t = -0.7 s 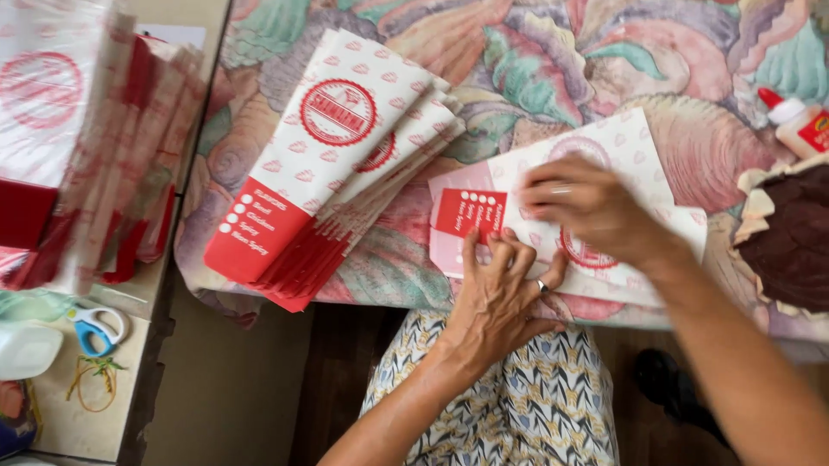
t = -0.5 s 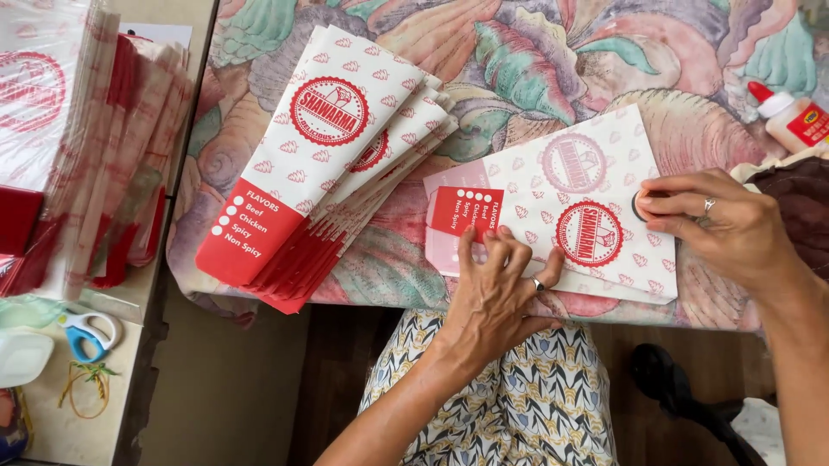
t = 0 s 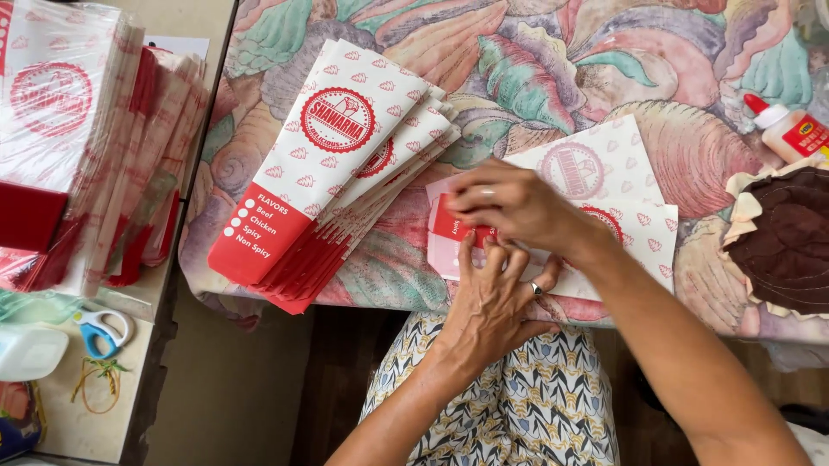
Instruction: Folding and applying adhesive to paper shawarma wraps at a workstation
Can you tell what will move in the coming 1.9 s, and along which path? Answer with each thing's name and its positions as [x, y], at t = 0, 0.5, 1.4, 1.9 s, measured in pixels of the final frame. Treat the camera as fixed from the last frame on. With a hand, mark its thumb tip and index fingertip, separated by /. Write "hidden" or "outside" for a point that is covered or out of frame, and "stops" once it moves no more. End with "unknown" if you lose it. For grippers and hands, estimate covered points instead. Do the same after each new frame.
small orange bottle cap: hidden hidden [650, 291] [746, 243]
left hand: [559, 328]/[553, 260] [560, 330]/[556, 255] [502, 265]/[560, 245] [520, 259]/[557, 247]
right hand: [462, 222]/[451, 206] [555, 229]/[546, 208] [632, 295]/[639, 278] [724, 243]/[740, 229]

